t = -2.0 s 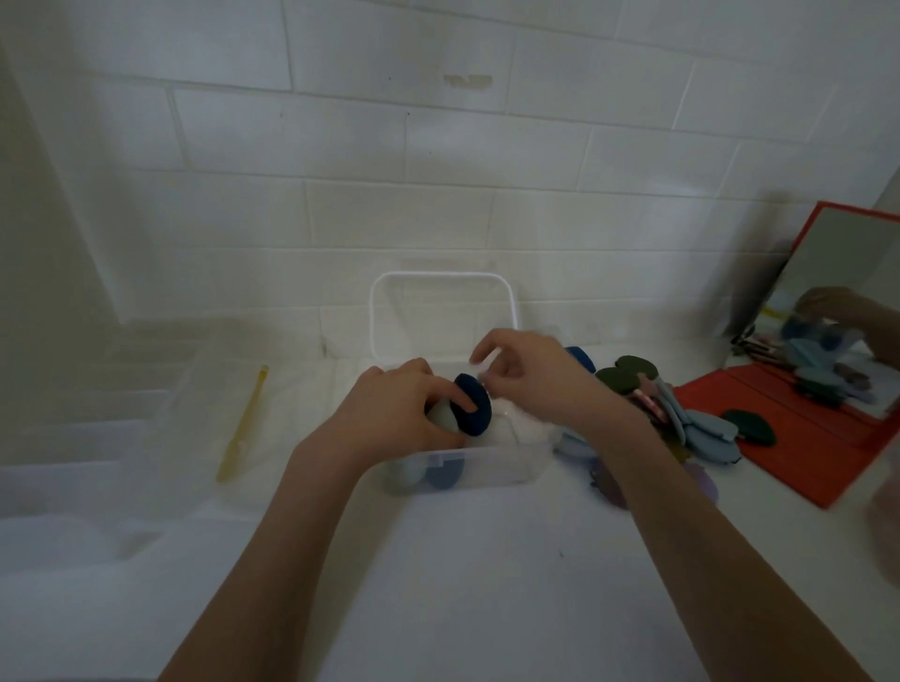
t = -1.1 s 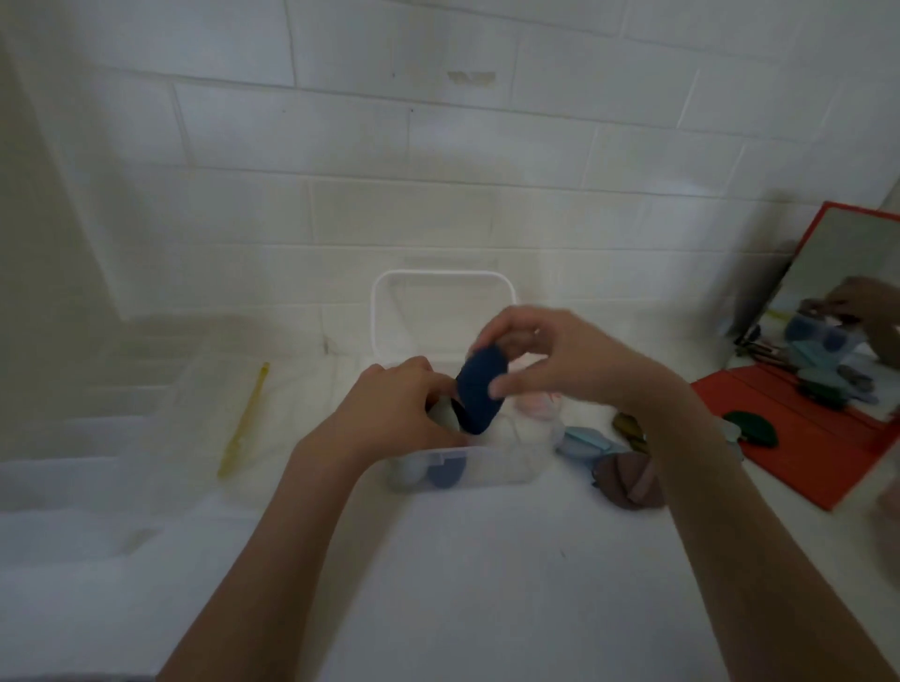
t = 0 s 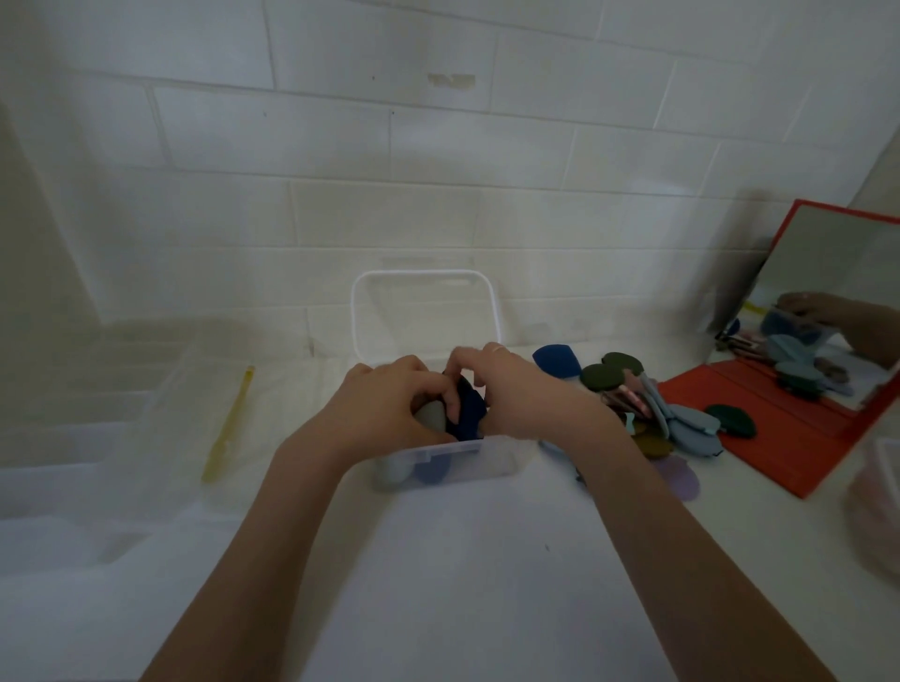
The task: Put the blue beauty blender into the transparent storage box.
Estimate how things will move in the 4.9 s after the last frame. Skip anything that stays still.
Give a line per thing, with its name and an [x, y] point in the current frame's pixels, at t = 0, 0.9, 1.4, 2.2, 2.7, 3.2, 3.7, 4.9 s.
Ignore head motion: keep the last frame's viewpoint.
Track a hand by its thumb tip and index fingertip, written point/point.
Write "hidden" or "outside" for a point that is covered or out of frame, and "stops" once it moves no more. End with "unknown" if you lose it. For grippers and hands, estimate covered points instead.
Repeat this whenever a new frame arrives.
dark blue beauty blender: [557, 361] [549, 359] [490, 363] [465, 435] [473, 443] stops
left hand: [459, 442]/[452, 424] [456, 436]/[474, 421] [456, 434]/[467, 416] [446, 432]/[456, 424] [449, 434]/[459, 426] [428, 418]/[444, 412] [415, 382]/[422, 384] [395, 371]/[417, 377]
right hand: [477, 418]/[451, 388] [533, 366]/[537, 330] [499, 339]/[488, 329] [476, 436]/[456, 427] [500, 351]/[488, 356] [452, 373]/[476, 395] [452, 434]/[465, 383] [446, 339]/[448, 389]

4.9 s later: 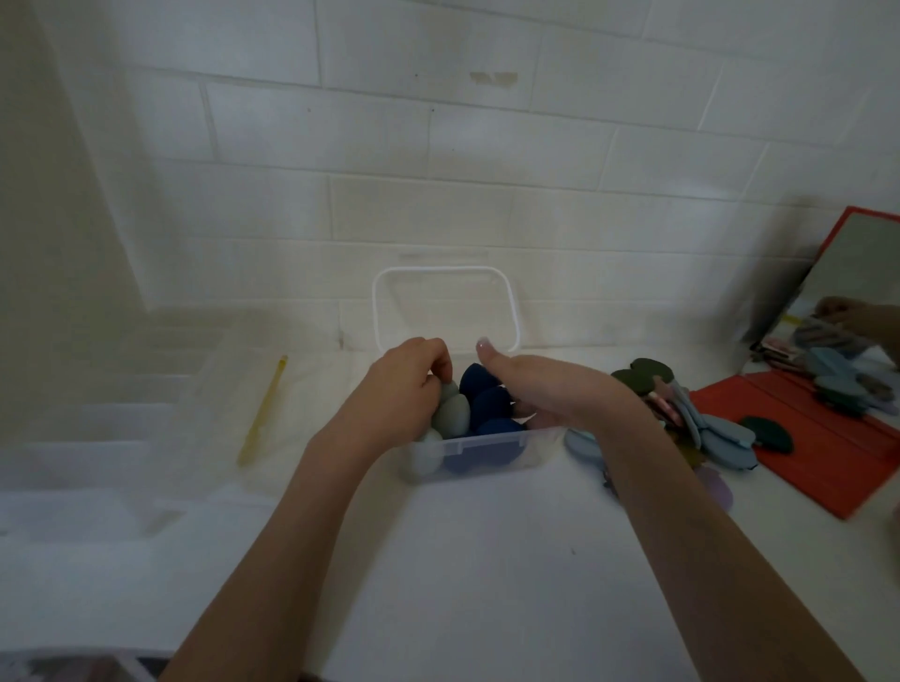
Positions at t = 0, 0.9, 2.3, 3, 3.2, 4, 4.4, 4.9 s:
clear storage box with white-rimmed lid: [471, 426] [471, 426] [471, 426] [497, 432] [492, 429] [498, 435] [498, 433] [485, 413]
left hand: [424, 367]/[446, 374] [389, 337]/[384, 314] [383, 316]/[405, 328] [421, 370]/[421, 353] [421, 379]/[426, 352] [468, 390]/[401, 342] [491, 482]/[423, 345] [460, 423]/[395, 333]
right hand: [477, 337]/[475, 387] [437, 363]/[451, 403] [597, 319]/[565, 310] [558, 358]/[566, 366] [541, 395]/[544, 382] [521, 446]/[548, 386] [523, 438]/[549, 386] [526, 413]/[568, 359]

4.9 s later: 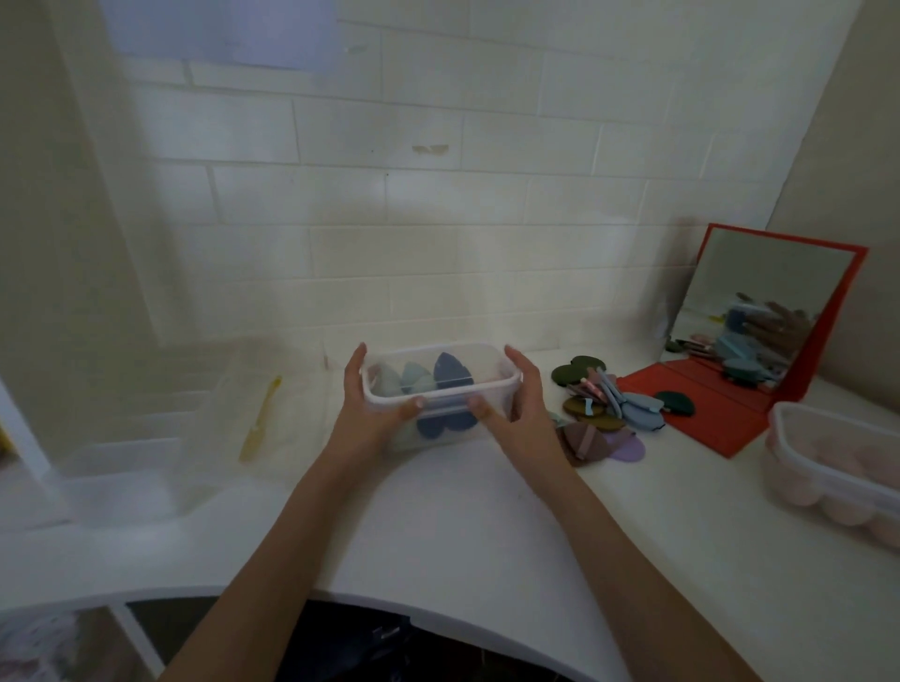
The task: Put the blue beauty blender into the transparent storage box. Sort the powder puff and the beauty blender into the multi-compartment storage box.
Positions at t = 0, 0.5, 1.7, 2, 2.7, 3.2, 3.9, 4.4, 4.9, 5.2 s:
clear storage box with white-rimmed lid: [442, 392] [534, 378] outside [830, 408] stops
clear multi-compartment box with yellow handle: [155, 430] [155, 430] [155, 430] [155, 430] [154, 446] [254, 426] [361, 448] [388, 450] [383, 445] [397, 426]
left hand: [424, 403]/[370, 344] [528, 379]/[485, 339] [883, 469]/[848, 417] [643, 423]/[654, 414] [259, 430]/[232, 394] [355, 420]/[327, 415] [381, 373]/[385, 355] [387, 369]/[331, 361] [347, 376]/[317, 374] [330, 370]/[327, 388]
right hand: [474, 392]/[506, 351] [606, 363]/[605, 344] outside/[894, 408] [675, 416]/[653, 383] [294, 458]/[294, 428] [367, 439]/[374, 405] [466, 376]/[413, 340] [490, 367]/[433, 326] [388, 449]/[383, 417] [456, 412]/[426, 394]

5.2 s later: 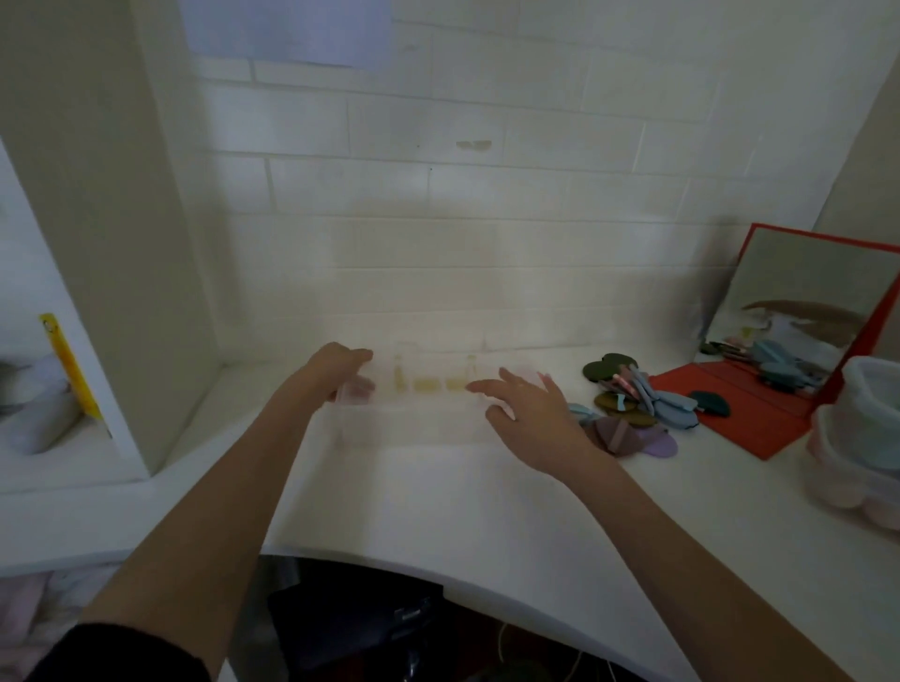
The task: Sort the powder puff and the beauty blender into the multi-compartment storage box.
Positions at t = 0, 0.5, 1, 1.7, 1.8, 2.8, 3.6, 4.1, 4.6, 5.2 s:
clear multi-compartment box with yellow handle: [439, 408] [440, 401] [439, 391] [438, 391] [441, 390] [491, 392] [497, 394] stops
pink patterned powder puff: [533, 382] [533, 382] [533, 382] hidden hidden [638, 390] [676, 387] hidden hidden [669, 403]
pink patterned powder puff: [621, 383] [621, 383] [621, 383] [621, 383] [621, 383] [621, 383] [621, 383] [621, 383] [636, 377] [653, 370]
bunch of gray-blue powder puffs: [672, 408] [672, 408] [672, 408] [672, 408] [672, 408] hidden [653, 384] hidden hidden hidden
light blue powder puff with ribbon: [568, 415] [568, 415] [564, 408] hidden hidden [617, 431] stops
left hand: [370, 355]/[366, 373] [351, 367]/[365, 349] [370, 371]/[362, 363] [368, 383]/[360, 366] [380, 377]/[365, 363] [420, 365]/[417, 355] [410, 352]/[414, 344] [428, 345]/[409, 352] [590, 331]/[592, 322] [636, 416]/[637, 412]
right hand: [491, 399]/[462, 382] [580, 380]/[566, 358] [575, 408]/[571, 399] [537, 390]/[527, 369] [545, 388]/[537, 372] [619, 386]/[628, 367] [667, 385]/[667, 370] [637, 402]/[611, 377] [638, 384]/[623, 367] [673, 375]/[668, 363]

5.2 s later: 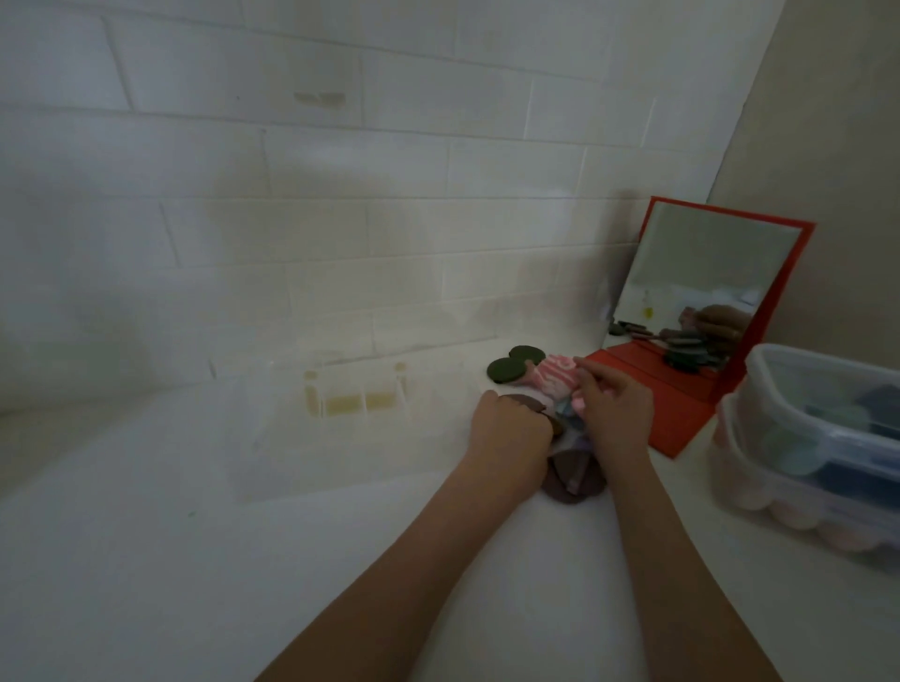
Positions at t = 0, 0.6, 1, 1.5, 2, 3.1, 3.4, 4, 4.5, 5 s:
pink patterned powder puff: [578, 404] [583, 375] [544, 362] [540, 372] [510, 350] [501, 348] [507, 351] [474, 331] [478, 332] [486, 333]
pink patterned powder puff: [558, 371] [525, 363] [518, 363] [523, 369] [493, 345] [485, 343] [494, 344] [458, 330] [460, 331] [469, 329]
dusty pink powder puff: [536, 374] [536, 374] [536, 374] [536, 374] [536, 374] [536, 374] [532, 375] [526, 376] [528, 357] [544, 397]
bunch of gray-blue powder puffs: hidden [567, 401] [567, 401] [567, 401] [568, 402] [561, 436] stops
left hand: [541, 428]/[544, 421] [528, 364]/[524, 351] [515, 344]/[527, 348] [518, 346]/[521, 352] [506, 346]/[496, 334] [501, 339]/[490, 334] [502, 339]/[497, 333] [462, 327]/[459, 335] [463, 326]/[463, 331] [474, 325]/[484, 338]
right hand: [580, 373]/[575, 359] [580, 357]/[575, 330] [555, 355]/[550, 337] [550, 353]/[547, 337] [580, 386]/[573, 377] [571, 338]/[565, 332] [524, 344]/[511, 329] [516, 387]/[531, 363] [535, 347]/[530, 349] [542, 377]/[546, 375]

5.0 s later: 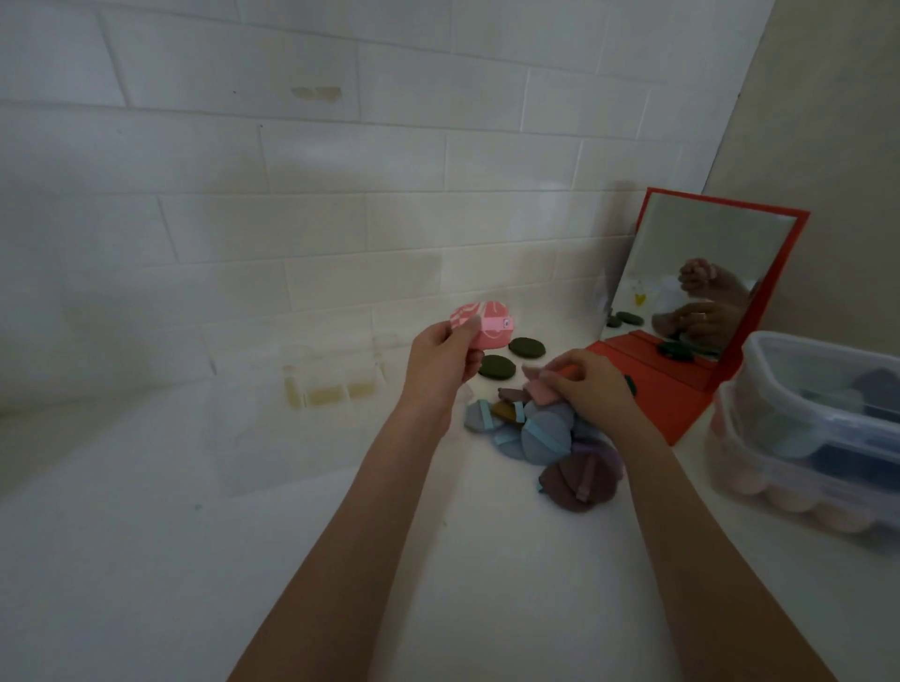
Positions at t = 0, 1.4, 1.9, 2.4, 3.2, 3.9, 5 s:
pink patterned powder puff: [485, 325] [490, 329] [486, 328] [486, 327] [486, 329] [483, 328] [468, 345]
pink patterned powder puff: [468, 321] [472, 323] [468, 322] [468, 321] [469, 322] [465, 320] [444, 326]
dusty pink powder puff: [543, 388] [545, 372] [537, 358] hidden hidden hidden [525, 354]
bunch of gray-blue powder puffs: [547, 433] [577, 386] [582, 374] [590, 384] hidden hidden hidden
left hand: [473, 318]/[483, 330] [481, 322]/[486, 331] [477, 317]/[482, 330] [476, 318]/[483, 328] [479, 320]/[483, 332] [474, 318]/[480, 333] [460, 321]/[451, 311]
right hand: [541, 369]/[545, 367] [550, 363]/[543, 368] [569, 374]/[561, 369] [575, 374]/[569, 369] [557, 385]/[559, 365] [581, 374]/[573, 364] [551, 353]/[543, 348]

